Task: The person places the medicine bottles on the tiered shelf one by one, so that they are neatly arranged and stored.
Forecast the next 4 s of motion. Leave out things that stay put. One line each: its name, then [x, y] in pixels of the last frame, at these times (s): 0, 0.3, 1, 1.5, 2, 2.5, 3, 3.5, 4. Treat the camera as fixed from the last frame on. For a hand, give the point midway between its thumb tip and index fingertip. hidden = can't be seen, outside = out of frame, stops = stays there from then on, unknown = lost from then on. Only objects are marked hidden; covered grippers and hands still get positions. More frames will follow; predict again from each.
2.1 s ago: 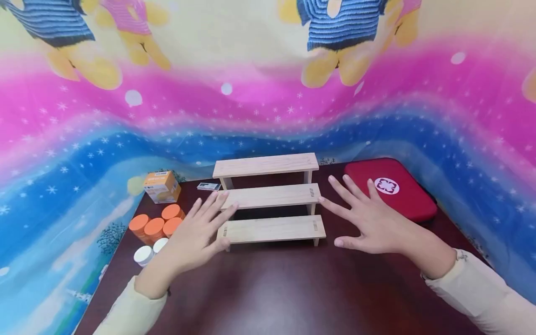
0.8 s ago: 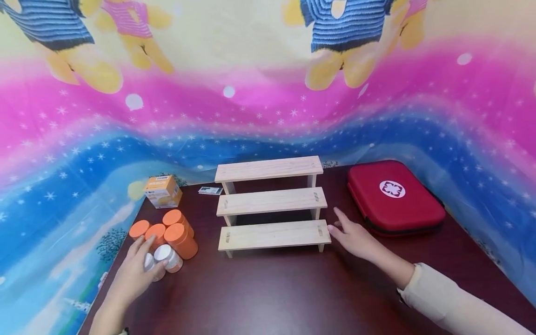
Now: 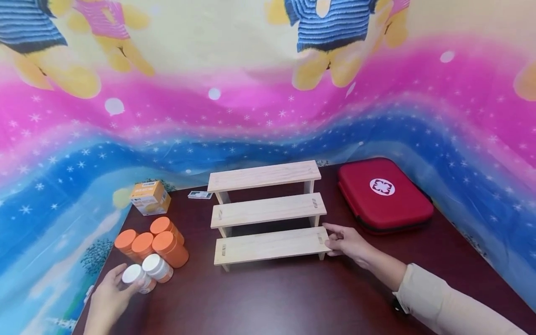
white pill bottle with orange label: [138, 278] [138, 278] [115, 257] [170, 211] [193, 178] [214, 167] [221, 169] stops
left hand: [137, 273] [138, 273] [112, 248] [168, 202] [193, 168] [216, 157] [222, 159] [222, 159] [218, 164]

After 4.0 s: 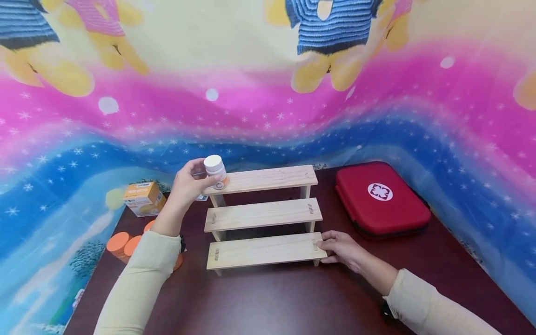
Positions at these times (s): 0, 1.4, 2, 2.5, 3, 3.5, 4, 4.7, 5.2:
white pill bottle with orange label: hidden [152, 272] [153, 271] [153, 272] [156, 271] [166, 249] [203, 207] [251, 167] [253, 168]
left hand: [214, 167] [151, 254] [151, 266] [149, 268] [153, 263] [163, 236] [203, 196] [252, 156] [255, 158]

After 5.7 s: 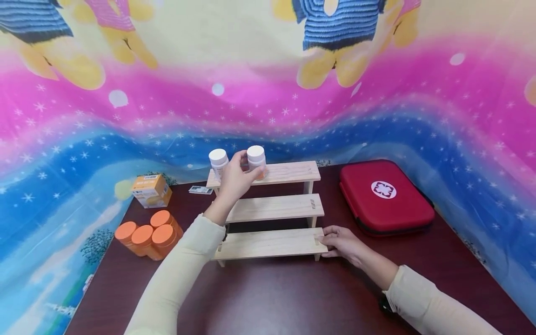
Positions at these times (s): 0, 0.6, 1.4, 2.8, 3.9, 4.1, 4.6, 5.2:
tall orange canister: [165, 240] [165, 240] [165, 240] [174, 246] [180, 241] [182, 236] [208, 219] [268, 189]
left hand: [258, 159] [222, 180] [183, 211] [173, 233] [181, 230] [183, 224] [212, 203] [270, 174]

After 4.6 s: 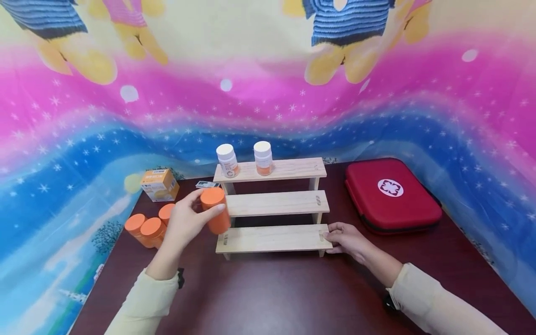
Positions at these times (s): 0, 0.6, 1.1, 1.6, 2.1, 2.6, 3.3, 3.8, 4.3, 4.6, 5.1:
tall orange canister: [216, 210] [273, 183] [301, 157] [307, 153] stops
left hand: [218, 197] [277, 170] [308, 144] [313, 138] [308, 143] [284, 172] [211, 193] [168, 203] [152, 212] [141, 218] [134, 218]

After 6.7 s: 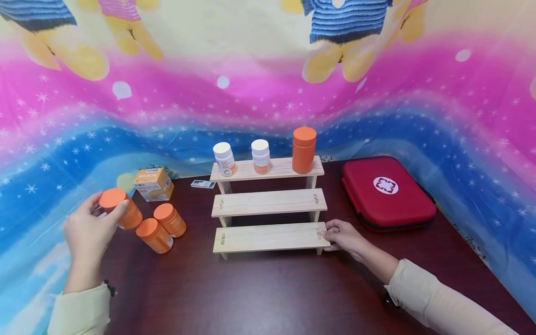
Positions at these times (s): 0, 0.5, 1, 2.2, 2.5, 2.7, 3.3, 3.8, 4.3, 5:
orange medicine bottle: [121, 207] [161, 198] [205, 190] [228, 192] stops
orange medicine bottle: [155, 235] [155, 235] [155, 235] [155, 235] [155, 235] [155, 235] [155, 235] [152, 248] [151, 244] [154, 240]
left hand: [115, 196] [153, 185] [198, 176] [228, 179] [223, 180] [211, 188] [159, 214] [153, 228] [150, 227] [155, 219]

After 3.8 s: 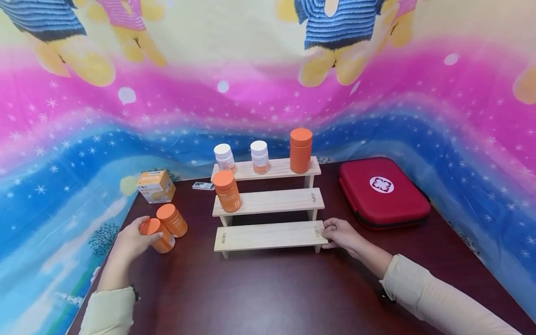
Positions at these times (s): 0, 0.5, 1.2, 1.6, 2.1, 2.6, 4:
orange medicine bottle: [158, 235] [157, 234] [161, 228] [173, 222] [208, 223] [238, 219] [265, 188]
left hand: [156, 227] [153, 226] [158, 218] [169, 211] [203, 211] [236, 207] [269, 177]

